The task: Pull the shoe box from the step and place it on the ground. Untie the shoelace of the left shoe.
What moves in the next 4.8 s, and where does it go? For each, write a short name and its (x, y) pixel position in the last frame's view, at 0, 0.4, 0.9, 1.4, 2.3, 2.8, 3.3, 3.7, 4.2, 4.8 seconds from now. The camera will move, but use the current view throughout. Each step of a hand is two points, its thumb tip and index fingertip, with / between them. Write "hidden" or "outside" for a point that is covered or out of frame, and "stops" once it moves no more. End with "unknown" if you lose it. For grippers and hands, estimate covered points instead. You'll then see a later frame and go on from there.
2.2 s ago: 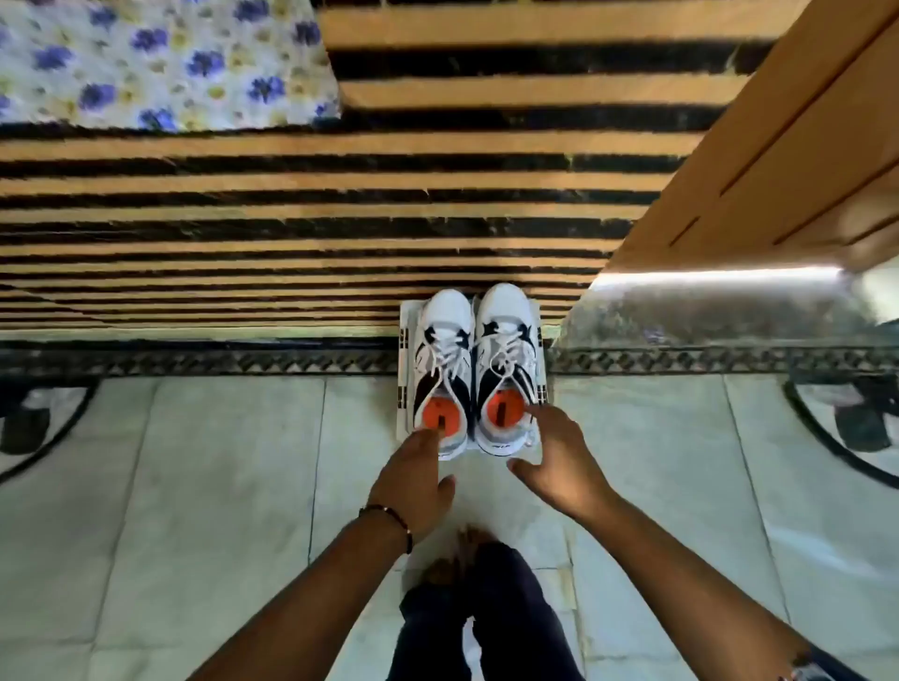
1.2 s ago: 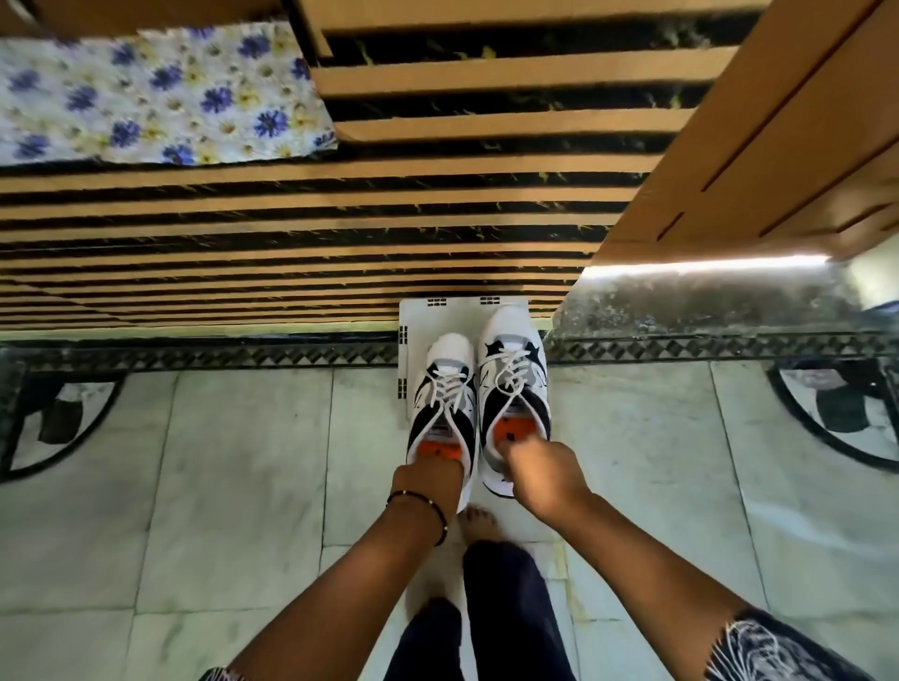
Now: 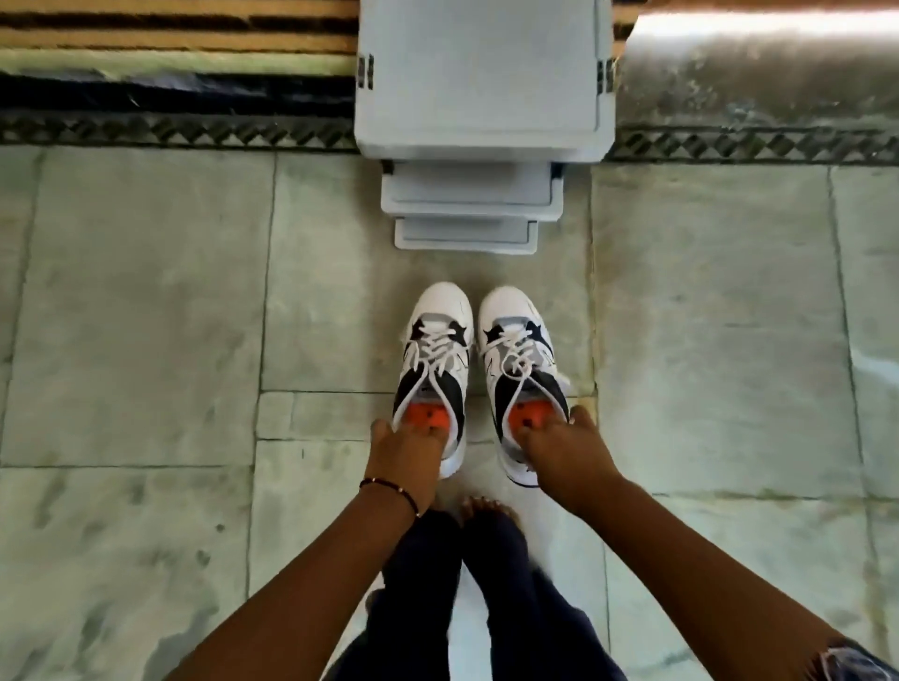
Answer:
white and black sneaker: (434, 376) (437, 332) (439, 350) (440, 352) (428, 370) (433, 388) (435, 383) (403, 390) (421, 373) (420, 373)
white and black sneaker: (521, 382) (496, 335) (493, 348) (486, 361) stops
left hand: (422, 455)/(440, 425) (447, 408)/(451, 394) (458, 421)/(451, 409) (415, 325)/(407, 331) (398, 344)/(407, 345) (406, 347)/(415, 351) (381, 333)/(395, 339) (371, 334)/(382, 338) (380, 338)/(391, 337) (398, 348)/(409, 346)
right hand: (543, 449)/(517, 427) (508, 418)/(498, 398) (479, 409)/(488, 385) (463, 367)/(486, 362) (446, 360)/(442, 360) (433, 357)/(422, 361) (453, 335)/(442, 325) (423, 355)/(406, 358) (437, 332)/(448, 311) (424, 353)/(424, 354)

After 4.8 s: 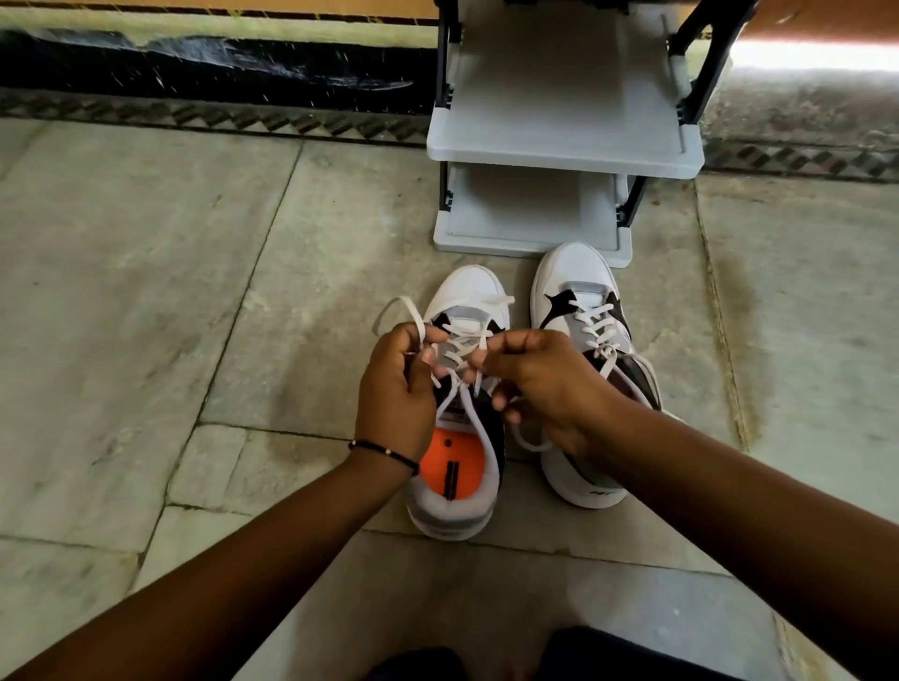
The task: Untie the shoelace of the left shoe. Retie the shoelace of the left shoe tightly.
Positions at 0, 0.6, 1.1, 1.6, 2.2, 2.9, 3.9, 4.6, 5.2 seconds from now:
white and black sneaker: (458, 400) (464, 388) (475, 384) stops
left hand: (428, 344)/(449, 336) (470, 303)/(505, 272) (482, 369)/(489, 353) (473, 349)/(466, 367) (398, 293)/(417, 305) (391, 354)/(361, 324) (410, 374)/(429, 375) (394, 387)/(403, 387) (428, 348)/(448, 380)
right hand: (471, 356)/(471, 362) (465, 342)/(461, 365) (496, 315)/(478, 331) (490, 329)/(477, 347) (525, 308)/(528, 327) (603, 310)/(643, 269) (527, 379)/(517, 388) (523, 371)/(514, 378) (507, 351)/(516, 380)

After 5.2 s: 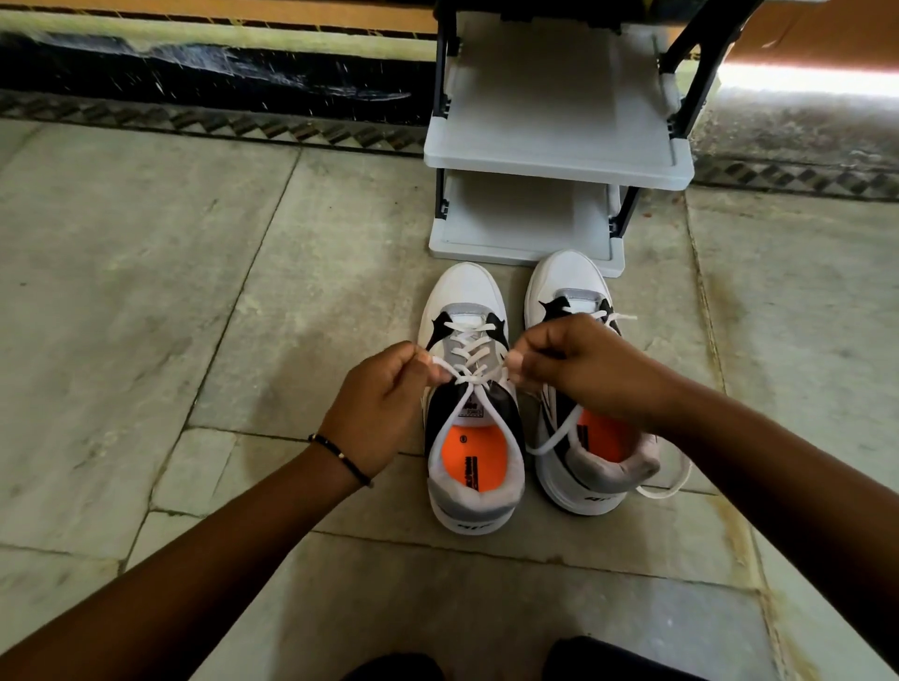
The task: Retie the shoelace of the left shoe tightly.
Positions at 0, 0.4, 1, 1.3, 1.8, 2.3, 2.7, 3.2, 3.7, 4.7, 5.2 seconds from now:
white and black sneaker: (469, 396) (474, 393) (472, 393) (474, 393) (474, 393) (473, 392) (477, 393) (474, 395) (477, 406) (474, 402) (442, 363)
left hand: (422, 351)/(442, 384) (433, 321)/(462, 339) (468, 354)/(495, 346) (481, 362)/(466, 340) (477, 355)/(464, 357) (471, 363)/(469, 343) (472, 355)/(492, 334) (475, 379)/(476, 337) (467, 355)/(489, 351) (475, 422)/(453, 348) (422, 376)/(424, 321)
right hand: (501, 355)/(510, 384) (503, 320)/(492, 317) (473, 354)/(449, 314) (479, 362)/(475, 340) (471, 368)/(469, 353) (482, 350)/(470, 351) (483, 350)/(469, 355) (479, 364)/(471, 351) (476, 361)/(500, 366) (500, 406)/(518, 390) (458, 366)/(479, 358)

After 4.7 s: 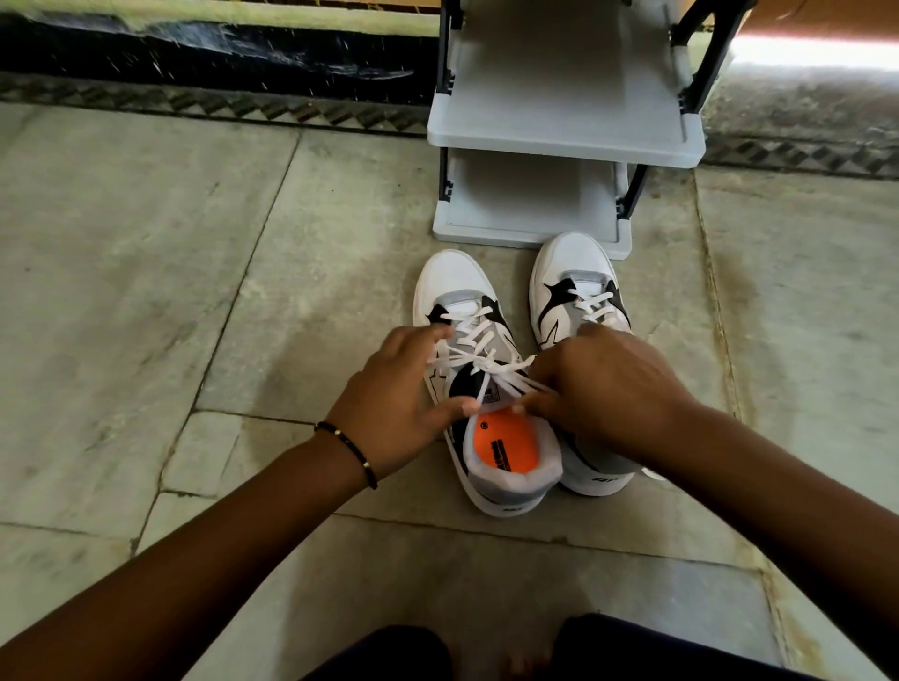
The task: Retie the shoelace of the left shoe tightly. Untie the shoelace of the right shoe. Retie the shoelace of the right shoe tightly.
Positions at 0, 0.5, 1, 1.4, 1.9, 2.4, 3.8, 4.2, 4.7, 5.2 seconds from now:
white and black sneaker: (479, 382) (446, 343) (469, 334) stops
white and black sneaker: (587, 361) (587, 361) (598, 367) (595, 365) (594, 361) (608, 366) (595, 359) (584, 364) stops
left hand: (480, 403)/(458, 330) (426, 358)/(428, 303) (595, 386)/(565, 360) (548, 340)/(540, 344) (569, 369)/(561, 353) (604, 285)/(691, 180) (500, 229)/(503, 273) (549, 302)/(558, 244) (535, 306)/(547, 305) (495, 333)/(508, 345)
right hand: (505, 387)/(523, 371) (463, 347)/(483, 339) (634, 407)/(642, 382) (667, 346)/(667, 362) (639, 343)/(652, 368) (583, 319)/(575, 338) (702, 308)/(681, 325) (650, 363)/(654, 360) (638, 350)/(633, 356) (678, 357)/(651, 367)

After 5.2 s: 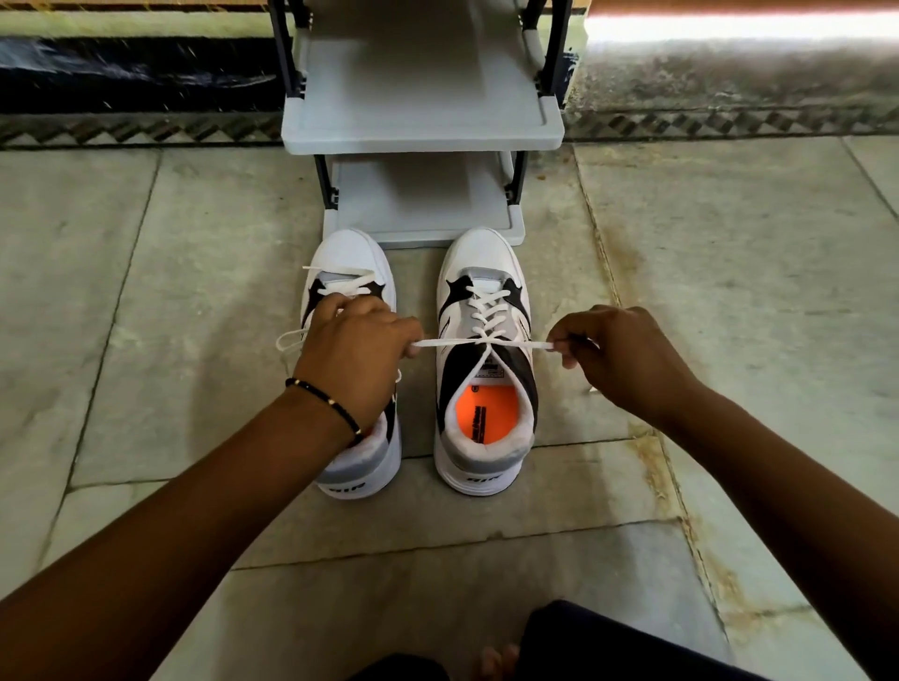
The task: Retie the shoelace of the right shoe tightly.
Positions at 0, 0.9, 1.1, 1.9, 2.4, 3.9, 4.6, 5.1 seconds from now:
white and black sneaker: (483, 359) (495, 367) (493, 365) (480, 377) (480, 380) (482, 381) (482, 378) (480, 372)
left hand: (390, 344)/(407, 353) (465, 281)/(490, 307) (447, 280)/(469, 307) (480, 350)/(470, 340) (478, 341)/(481, 331) (500, 362)/(502, 314) (475, 332)/(487, 337) (444, 318)/(454, 315)
right hand: (571, 336)/(549, 350) (522, 316)/(510, 335) (529, 295)/(514, 318) (489, 332)/(468, 319) (480, 351)/(465, 347) (491, 349)/(482, 345) (494, 347)/(495, 349) (496, 338)/(497, 340)

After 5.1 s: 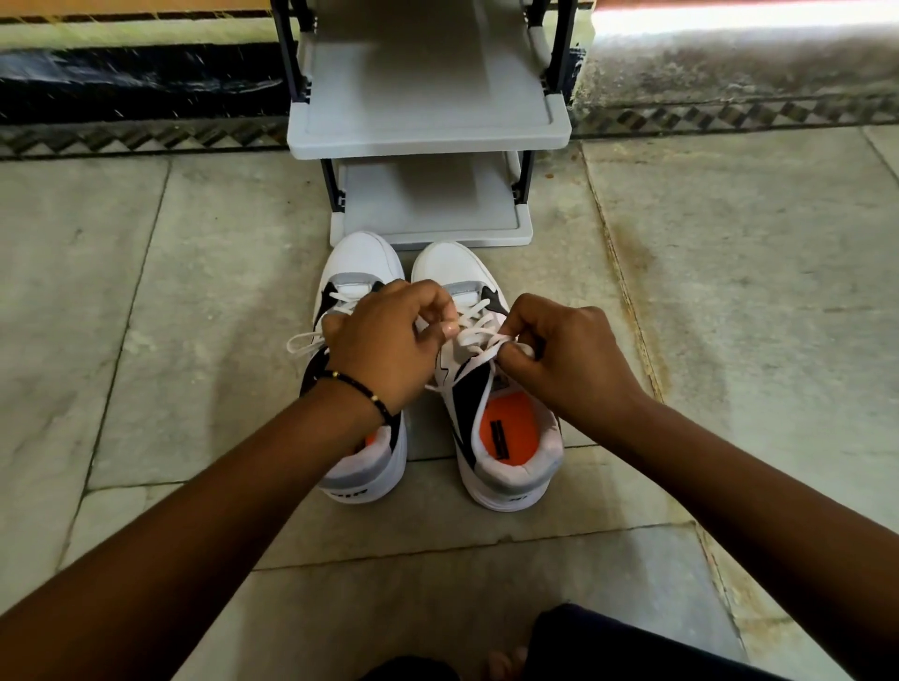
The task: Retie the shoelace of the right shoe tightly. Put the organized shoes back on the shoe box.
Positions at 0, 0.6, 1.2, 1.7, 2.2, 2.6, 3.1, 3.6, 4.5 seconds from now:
white and black sneaker: (354, 365) (354, 365) (354, 365) (359, 376) (368, 384) (363, 385) (378, 396) hidden outside
white and black sneaker: (487, 375) (485, 374) (489, 378) (481, 378) (471, 372) (470, 370) (487, 379) (706, 92) outside
left hand: (450, 320)/(461, 318) (417, 334)/(441, 343) (413, 343)/(423, 338) (377, 370)/(338, 338) (383, 382)/(338, 344) (413, 516)/(399, 436) (403, 489)/(409, 462) (341, 436)/(375, 460) outside
right hand: (504, 340)/(504, 343) (546, 346)/(525, 346) (571, 361)/(558, 366) (521, 402)/(505, 382) (494, 396)/(504, 353) (452, 508)/(456, 445) (477, 478)/(470, 450) (650, 488)/(652, 480) outside

